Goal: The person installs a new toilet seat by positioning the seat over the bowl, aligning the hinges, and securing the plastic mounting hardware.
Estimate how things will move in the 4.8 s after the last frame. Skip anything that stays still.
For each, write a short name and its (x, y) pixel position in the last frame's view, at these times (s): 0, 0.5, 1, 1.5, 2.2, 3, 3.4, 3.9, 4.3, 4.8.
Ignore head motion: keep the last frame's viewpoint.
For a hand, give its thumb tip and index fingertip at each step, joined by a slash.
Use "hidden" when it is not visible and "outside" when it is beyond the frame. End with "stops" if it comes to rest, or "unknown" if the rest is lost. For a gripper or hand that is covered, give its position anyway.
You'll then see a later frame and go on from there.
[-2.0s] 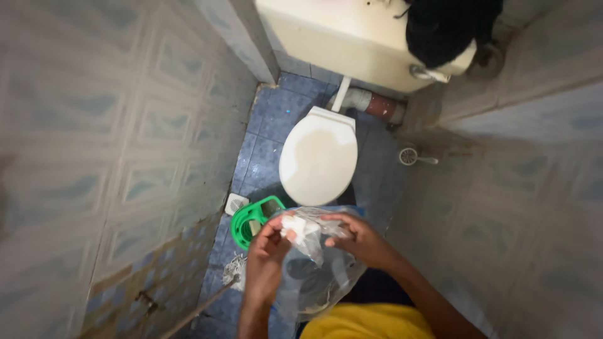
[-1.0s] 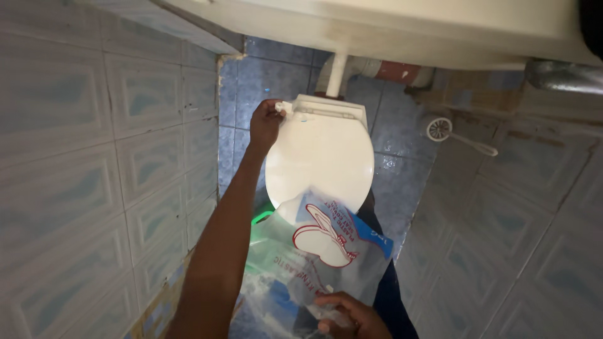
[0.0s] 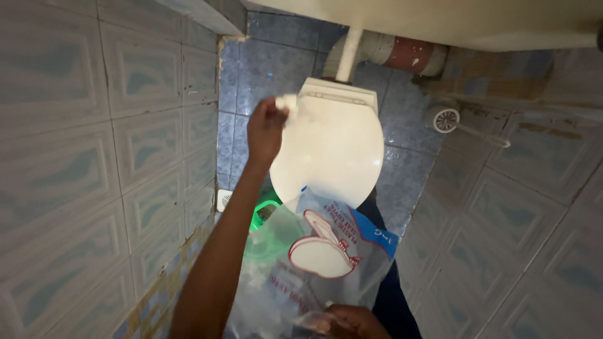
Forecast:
white toilet seat with lid: (327, 155) (327, 155) (343, 142) (345, 140) (345, 141) (336, 127) (339, 124) (342, 125) (336, 127) (310, 132)
large clear printed plastic bag: (311, 266) (327, 244) (359, 232) (362, 235) (353, 240) (347, 262) (352, 246) (345, 227) (344, 234) (346, 245)
small packet of white mounting hardware: (285, 104) (266, 197) (273, 197) (267, 195) (272, 198) (296, 224) (305, 210) (303, 207) (292, 215) (267, 179)
left hand: (287, 112)/(280, 106) (276, 209)/(266, 205) (272, 199)/(270, 196) (267, 197)/(265, 192) (271, 201)/(271, 199) (284, 207)/(289, 206) (291, 197)/(295, 195) (282, 191)/(296, 192) (268, 193)/(285, 191) (253, 142)/(272, 142)
right hand: (326, 330)/(321, 322) (361, 208)/(369, 221) (359, 185)/(373, 196) (362, 187)/(377, 199) (359, 191)/(370, 201) (353, 261)/(350, 248) (358, 206)/(372, 189) (351, 179)/(359, 184) (361, 177)/(364, 180) (341, 217)/(345, 197)

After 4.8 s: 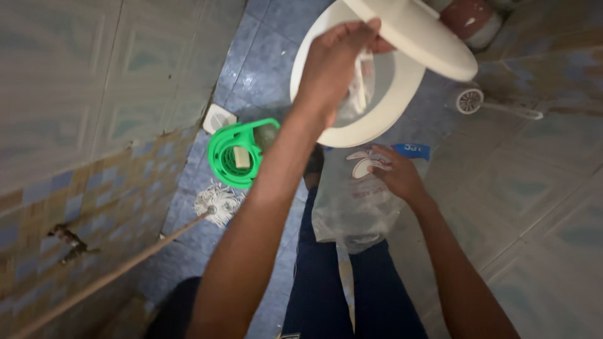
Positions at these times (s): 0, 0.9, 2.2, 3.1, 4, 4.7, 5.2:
white toilet seat with lid: (379, 61) (393, 68) (353, 68) (366, 56) stops
large clear printed plastic bag: (363, 196) (528, 138) (501, 144) (492, 156) (451, 152) (504, 107) (509, 92)
small packet of white mounting hardware: (360, 83) (406, 37) hidden hidden hidden hidden hidden
left hand: (376, 22)/(388, 35) outside (297, 108)/(279, 93) (301, 109)/(284, 92) (301, 112)/(285, 87) (303, 116)/(289, 92) (304, 119)/(290, 95)
right hand: (370, 166)/(376, 148) (523, 55)/(542, 36) (512, 69)/(528, 67) (476, 90)/(498, 63) (450, 107)/(470, 85) (593, 7)/(593, 3) outside

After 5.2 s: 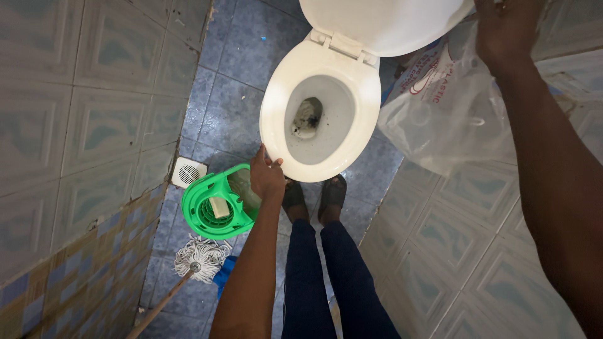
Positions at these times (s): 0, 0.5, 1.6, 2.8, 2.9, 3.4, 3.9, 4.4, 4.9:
large clear printed plastic bag: (448, 105) (442, 135) (331, 250) (234, 288) (225, 297) (159, 312) (184, 299) stops
small packet of white mounting hardware: hidden hidden hidden hidden hidden outside outside outside (289, 294)
small thin screwdriver: hidden hidden hidden outside outside outside outside outside (279, 323)
left hand: (281, 163)/(263, 145) (280, 161)/(261, 145) (358, 322)/(320, 257) outside outside outside outside outside outside/(280, 321)
right hand: outside (473, 80)/(473, 80) (394, 231)/(367, 232) (175, 331)/(179, 318) outside/(162, 334) outside outside outside (297, 269)/(274, 289)

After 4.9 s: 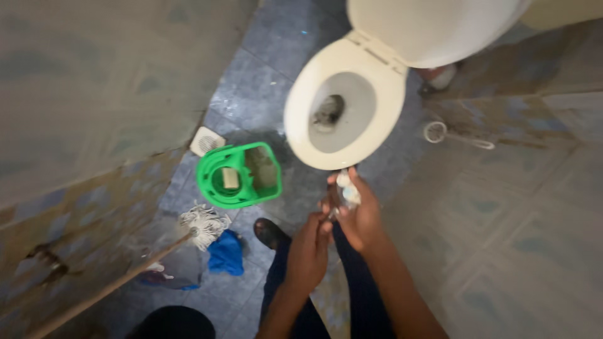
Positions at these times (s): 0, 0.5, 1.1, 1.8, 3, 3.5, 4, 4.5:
white toilet seat with lid: (358, 85) (340, 89) (357, 93) (340, 119) (333, 110) (338, 112) stops
small packet of white mounting hardware: (348, 189) (498, 46) (474, 85) (380, 162) hidden hidden (362, 72) (359, 68)
small thin screwdriver: (332, 215) hidden hidden (278, 147) (274, 137) (273, 132) stops
left hand: (329, 224)/(328, 218) (293, 155)/(286, 163) (312, 139)/(297, 141) (289, 148)/(285, 149) (294, 132)/(279, 139) (294, 125)/(277, 132) stops
right hand: (357, 171)/(337, 184) (504, 36)/(533, 6) (461, 81)/(463, 70) (373, 159)/(374, 152) (349, 61)/(364, 36) (349, 64)/(366, 42) (350, 63)/(365, 46) (346, 58)/(362, 41)

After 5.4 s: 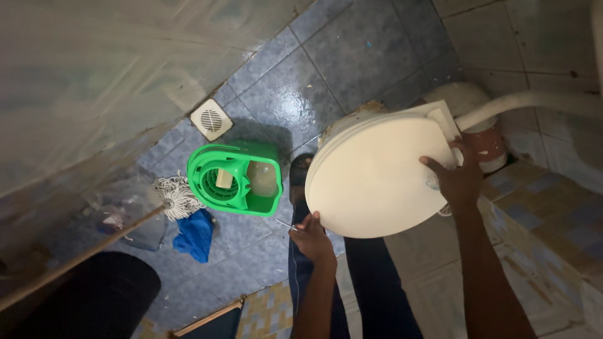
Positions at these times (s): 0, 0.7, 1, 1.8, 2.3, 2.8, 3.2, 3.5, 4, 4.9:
white toilet seat with lid: (379, 175) (378, 176) (380, 177) (372, 159) (395, 158) (391, 146) (380, 149) (373, 150) (369, 154) (334, 100)
small packet of white mounting hardware: (432, 180) (432, 184) (434, 184) (421, 205) hidden hidden hidden hidden hidden (321, 208)
small thin screwdriver: (290, 226) (288, 225) (292, 226) (280, 219) (299, 176) (329, 112) (333, 121) (327, 124) (326, 126) (286, 161)
left hand: (317, 215)/(305, 225) (316, 215)/(303, 225) (319, 218)/(306, 226) (307, 211)/(293, 216) (355, 143)/(338, 125) (335, 136)/(330, 123) (335, 143)/(334, 129) (329, 147)/(327, 136) (328, 150)/(327, 137) (271, 178)/(274, 171)
right hand: (422, 162)/(451, 147) (421, 162)/(449, 147) (423, 164)/(449, 148) (423, 191)/(447, 190) (420, 196)/(420, 189) (418, 188)/(419, 182) (398, 187)/(397, 179) (387, 187)/(387, 179) (384, 191)/(383, 184) (333, 194)/(321, 193)

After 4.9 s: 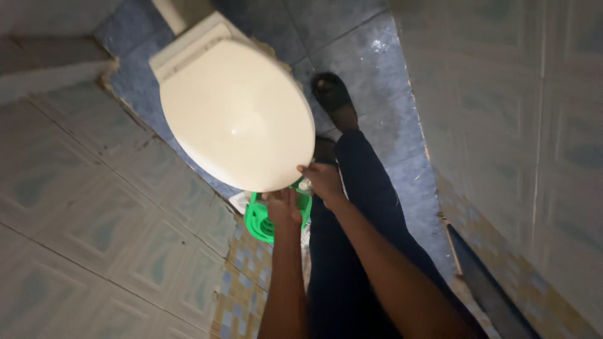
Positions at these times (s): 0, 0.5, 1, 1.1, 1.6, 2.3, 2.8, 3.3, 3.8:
white toilet seat with lid: (236, 113) (237, 101) (231, 94) (233, 96) (244, 84) (242, 74) (233, 59) (238, 61) (251, 57)
small packet of white mounting hardware: (305, 185) (303, 177) (309, 160) (313, 143) (308, 100) (299, 26) (286, 4) (291, 7) (292, 9)
small thin screwdriver: (252, 178) (271, 185) (237, 177) (228, 174) (165, 75) (180, 44) (175, 27) (183, 30) hidden
left hand: (264, 192)/(272, 181) (272, 180)/(277, 174) (252, 174)/(252, 171) (232, 169)/(228, 166) (174, 83)/(151, 63) (187, 56)/(158, 27) (184, 42)/(153, 12) (189, 43)/(160, 13) (177, 104)/(193, 106)
right hand: (300, 168)/(301, 172) (296, 159)/(298, 167) (297, 142)/(305, 138) (297, 121)/(323, 96) (256, 16)/outside (269, 1)/outside outside outside outside

